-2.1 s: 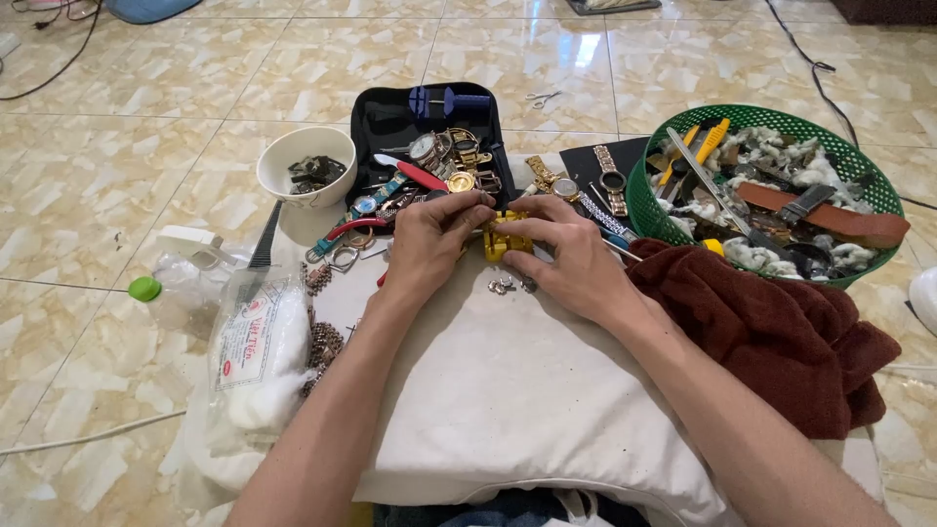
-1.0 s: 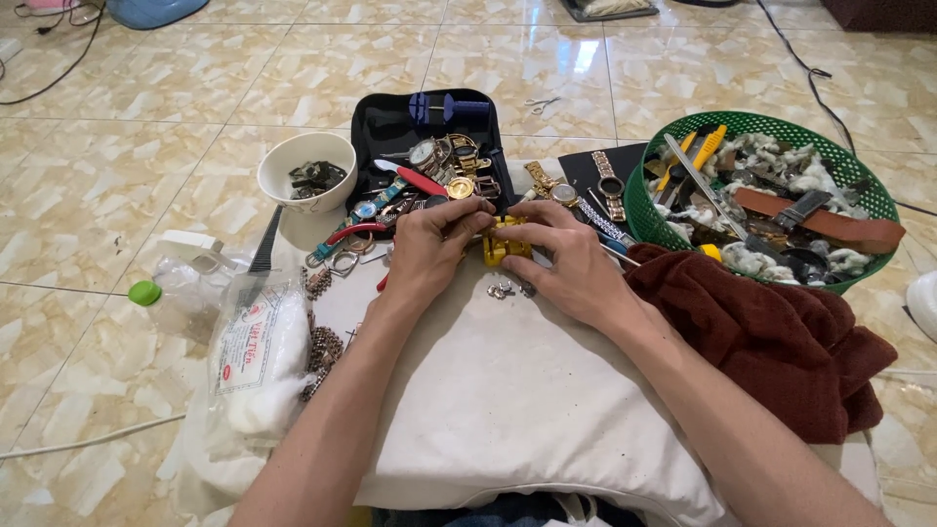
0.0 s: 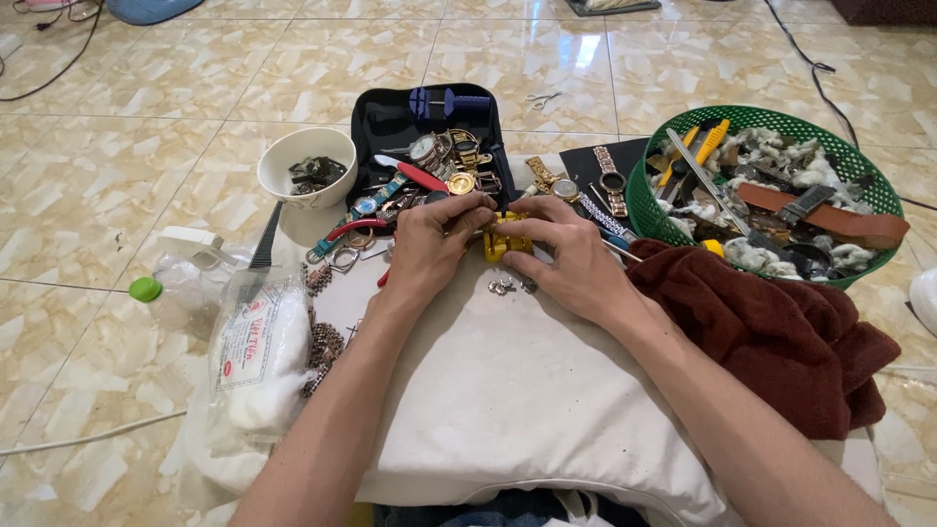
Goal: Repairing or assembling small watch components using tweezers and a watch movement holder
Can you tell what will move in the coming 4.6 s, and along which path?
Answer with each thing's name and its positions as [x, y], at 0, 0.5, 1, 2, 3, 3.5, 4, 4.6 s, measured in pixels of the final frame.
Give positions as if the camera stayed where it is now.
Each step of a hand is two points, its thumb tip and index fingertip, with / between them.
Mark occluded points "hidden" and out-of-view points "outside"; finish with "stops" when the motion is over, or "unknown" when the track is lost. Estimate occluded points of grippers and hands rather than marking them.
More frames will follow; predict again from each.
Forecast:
small watchmaker's hammer: [615, 247] [615, 247] [615, 247] [615, 247] [615, 247] [558, 218] [555, 212] [555, 205]
right hand: [507, 258]/[495, 229] [506, 257]/[496, 229] [504, 258]/[494, 227] [505, 258]/[494, 229] [506, 258]/[494, 230] [535, 220]/[532, 207] [567, 221]/[569, 219] [568, 215]/[569, 212]

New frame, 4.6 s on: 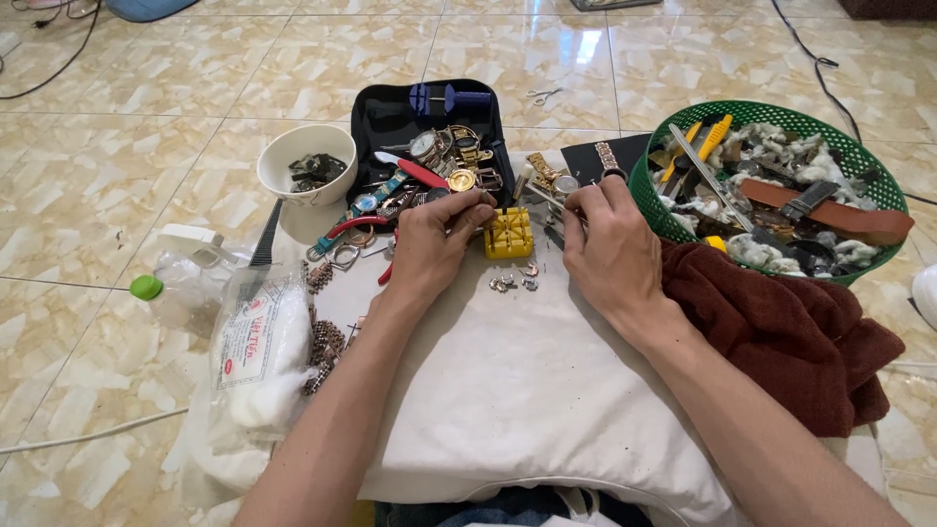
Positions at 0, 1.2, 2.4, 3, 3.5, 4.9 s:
right hand: [570, 213]/[570, 210] [564, 217]/[564, 211] [564, 217]/[562, 212] [564, 211]/[559, 204] [562, 198]/[553, 187] [565, 197]/[558, 190]

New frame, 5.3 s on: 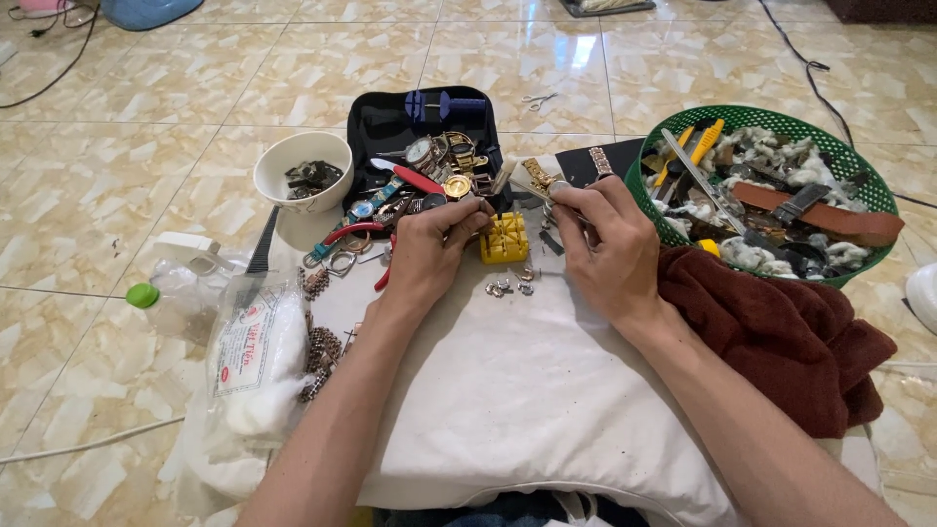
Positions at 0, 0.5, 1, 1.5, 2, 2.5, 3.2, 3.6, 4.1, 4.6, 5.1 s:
left hand: [490, 216]/[492, 201] [486, 216]/[492, 204] [485, 217]/[496, 208] [490, 223]/[497, 216] [486, 223]/[497, 212] [484, 223]/[497, 212] [484, 223]/[495, 213] [485, 222]/[495, 208] [484, 220]/[490, 207] [465, 204]/[472, 182] [455, 211]/[468, 200]
right hand: [558, 203]/[552, 195] [558, 203]/[552, 195] [555, 205]/[550, 198] [557, 205]/[552, 196] [550, 213]/[544, 210] [554, 213]/[545, 214] [561, 209]/[548, 209] [546, 214]/[538, 213] [559, 200]/[555, 195] [572, 217]/[551, 206] [555, 222]/[551, 209]

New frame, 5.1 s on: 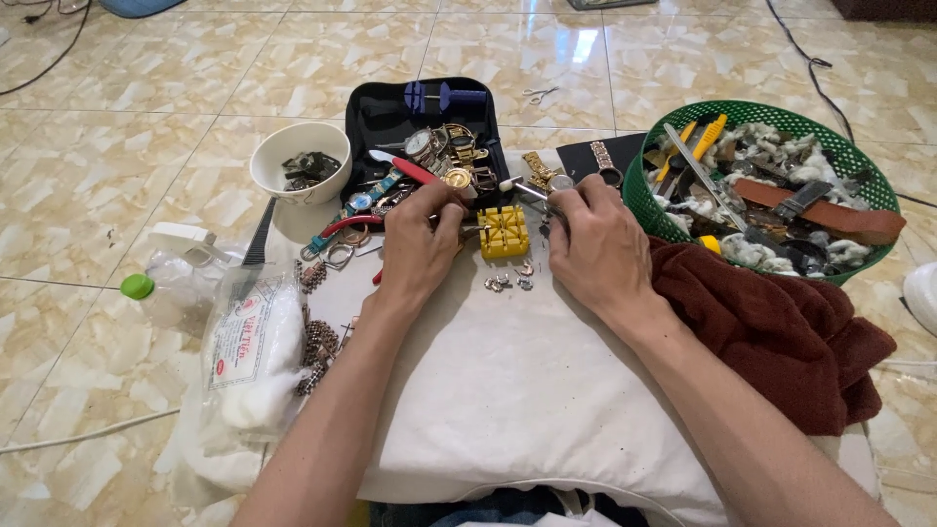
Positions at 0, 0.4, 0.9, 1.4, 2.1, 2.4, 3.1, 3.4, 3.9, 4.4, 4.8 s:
metal link watch band: [471, 228] [469, 237] [486, 224] [506, 210] [513, 214] [513, 216] [515, 210] [515, 207] [515, 204] [516, 212] [511, 215]
left hand: [454, 206]/[468, 195] [473, 242]/[475, 239] [480, 203]/[485, 208] [501, 215]/[506, 216] [503, 227]/[514, 226] [500, 229]/[512, 231] [509, 225]/[513, 221] [507, 220]/[514, 213] [512, 211]/[517, 201] [514, 219]/[517, 211] [512, 223]/[513, 214]
right hand: [556, 218]/[552, 205] [548, 225]/[546, 207] [517, 213]/[509, 207] [522, 217]/[513, 213] [526, 220]/[518, 224] [527, 220]/[519, 224] [528, 221]/[518, 219] [532, 215]/[520, 211] [528, 216]/[521, 202] [529, 219]/[521, 202] [528, 222]/[521, 210]

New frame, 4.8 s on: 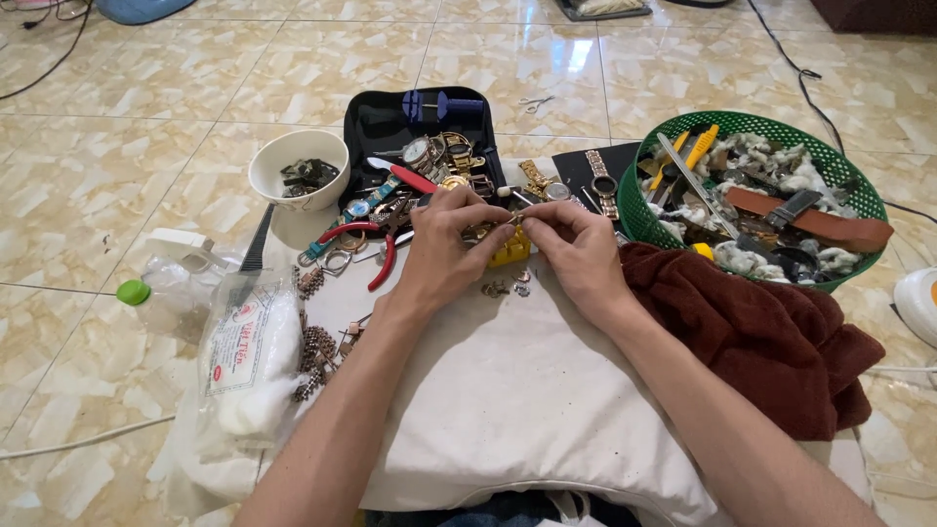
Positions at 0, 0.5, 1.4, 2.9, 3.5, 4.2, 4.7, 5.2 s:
small watchmaker's hammer: [526, 201] [526, 201] [526, 201] [568, 231] [566, 245] [569, 236] [568, 236] [558, 226]
metal link watch band: [509, 221] [508, 221] [494, 232] [492, 233] [493, 232] [491, 226] stops
right hand: [526, 228]/[519, 216] [527, 228]/[520, 218] [540, 232]/[528, 216] [592, 244]/[586, 248] [584, 251]/[583, 253] [587, 247]/[583, 247] [587, 247]/[584, 242] [545, 227]/[537, 218]

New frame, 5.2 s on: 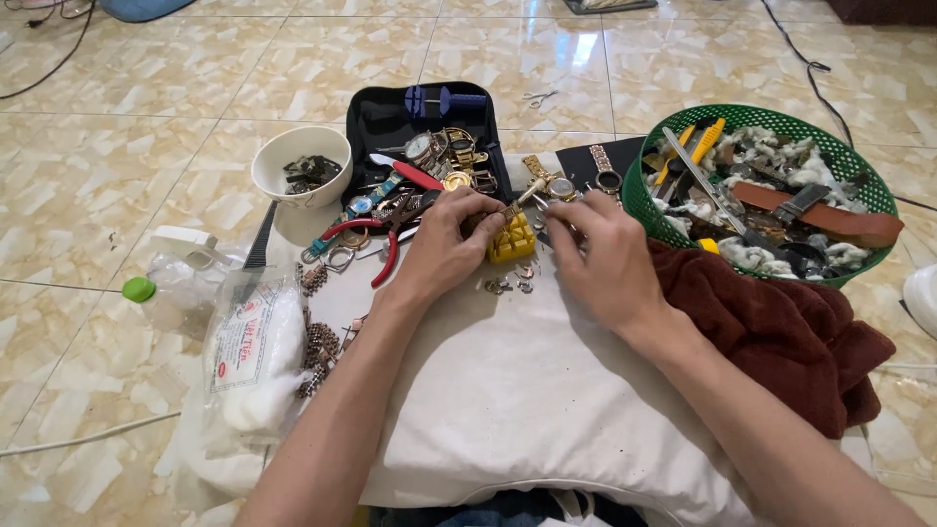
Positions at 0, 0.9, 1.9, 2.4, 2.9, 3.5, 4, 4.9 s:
small watchmaker's hammer: [562, 221] [545, 202] [545, 202] [566, 225] [558, 225] [558, 239] [552, 236] [554, 227]
metal link watch band: [498, 217] [508, 218] [476, 226] stops
left hand: [501, 220]/[505, 221] [505, 225]/[511, 223] [487, 230]/[490, 223] [476, 239]/[480, 235] stops
right hand: [550, 222]/[542, 213] [525, 223]/[518, 219] [537, 225]/[526, 218] [569, 239]/[580, 229] [568, 232]/[565, 225] [573, 246]/[570, 246] [565, 237]/[561, 236] [568, 232]/[559, 234]

